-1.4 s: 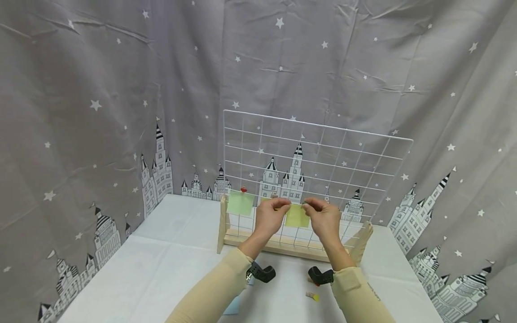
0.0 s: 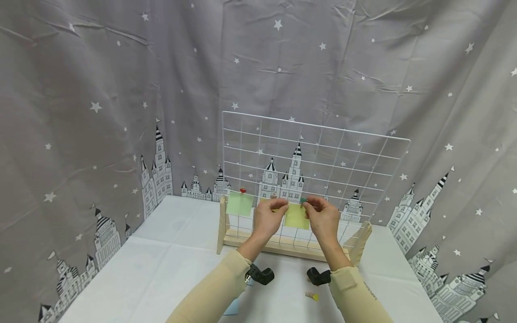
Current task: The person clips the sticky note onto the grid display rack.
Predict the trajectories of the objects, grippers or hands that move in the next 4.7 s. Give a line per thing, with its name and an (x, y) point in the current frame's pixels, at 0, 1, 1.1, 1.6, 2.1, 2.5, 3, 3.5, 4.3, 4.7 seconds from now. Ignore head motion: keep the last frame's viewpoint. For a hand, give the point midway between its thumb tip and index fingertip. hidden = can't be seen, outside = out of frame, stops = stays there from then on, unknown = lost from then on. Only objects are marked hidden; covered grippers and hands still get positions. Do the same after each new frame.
left hand: (278, 204) (275, 206) (275, 207) (270, 210) (260, 213) (251, 218) (241, 225) (235, 233) (229, 247) (226, 251)
right hand: (294, 201) (297, 203) (297, 203) (299, 208) (303, 213) (308, 221) (313, 230) (313, 237) (314, 251) (313, 256)

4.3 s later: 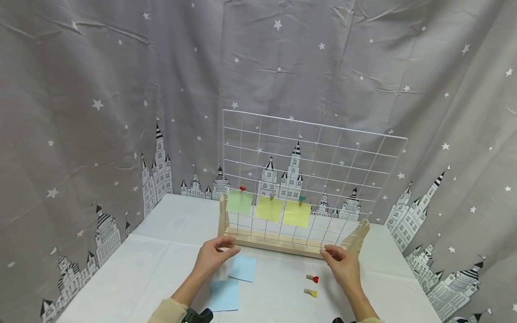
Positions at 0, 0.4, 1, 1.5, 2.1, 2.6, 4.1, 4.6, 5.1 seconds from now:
blue sticky note: (225, 295) (225, 295) (225, 295) (225, 295) (225, 295) (227, 296) (226, 297) (229, 295) (235, 291)
left hand: (228, 244) (226, 249) (219, 262) (216, 273) (211, 280) (212, 283) (211, 279) (212, 277) (216, 274)
right hand: (312, 248) (311, 254) (310, 262) (311, 266) (309, 270) (309, 271) (308, 273) (312, 269) (314, 268)

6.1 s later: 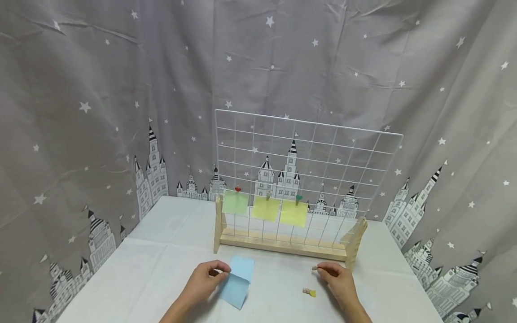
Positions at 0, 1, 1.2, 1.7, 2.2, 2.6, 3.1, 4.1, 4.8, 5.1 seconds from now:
blue sticky note: (234, 291) (250, 277) (253, 276) (258, 274) (269, 270) (279, 265) (291, 258) (308, 244) (313, 233) (315, 230)
red heart clothespin: (317, 268) (324, 260) (324, 258) (324, 256) (326, 254) (328, 252) (329, 251) (330, 243) (336, 232) (335, 227)
left hand: (219, 272) (233, 258) (236, 258) (242, 255) (253, 252) (262, 247) (273, 241) (289, 228) (294, 219) (296, 217)
right hand: (308, 267) (316, 255) (316, 254) (315, 253) (316, 250) (318, 248) (319, 248) (323, 240) (328, 228) (329, 224)

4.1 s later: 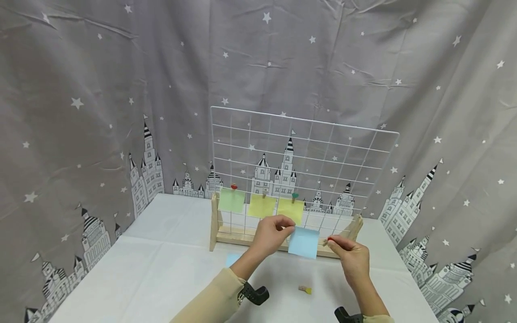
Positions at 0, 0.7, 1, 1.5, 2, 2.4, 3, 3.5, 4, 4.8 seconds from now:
blue sticky note: (304, 242) (309, 231) (311, 228) (314, 225) (316, 222) (317, 220) (318, 217) (318, 216) stops
red heart clothespin: (326, 241) (332, 230) (331, 225) (330, 219) (329, 213) (328, 208) (326, 205) (325, 204) stops
left hand: (285, 227) (291, 217) (292, 215) (297, 212) (297, 208) (298, 206) (300, 204) stops
right hand: (319, 238) (325, 226) (325, 223) (323, 216) (323, 211) (321, 206) (319, 202) (318, 201) (316, 200) (313, 200)

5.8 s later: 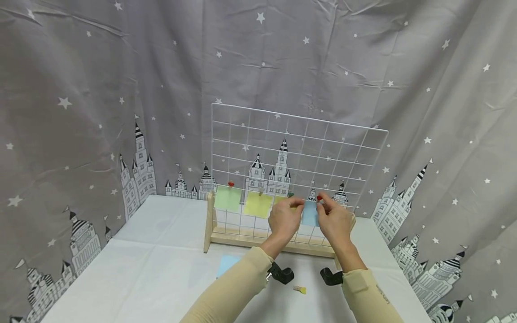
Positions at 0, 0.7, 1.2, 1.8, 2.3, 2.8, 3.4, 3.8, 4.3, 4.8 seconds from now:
left hand: (295, 202) (288, 206) (278, 212) (263, 217) (250, 222) (239, 230) (230, 235) (225, 237) (220, 245) (218, 249)
right hand: (308, 198) (309, 199) (312, 201) (311, 211) (309, 222) (306, 234) (305, 244) (305, 252) (298, 269) (296, 279)

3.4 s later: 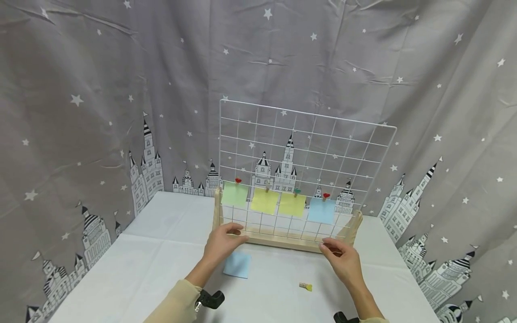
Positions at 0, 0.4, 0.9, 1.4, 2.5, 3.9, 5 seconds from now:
yellow heart clothespin: (306, 286) (306, 286) (306, 286) (306, 286) (306, 286) (312, 286) (316, 280)
left hand: (236, 232) (232, 234) (227, 241) (224, 245) (221, 254) (221, 253) (228, 251)
right hand: (311, 242) (311, 250) (304, 267) (302, 276) (299, 287) (306, 286) (310, 277)

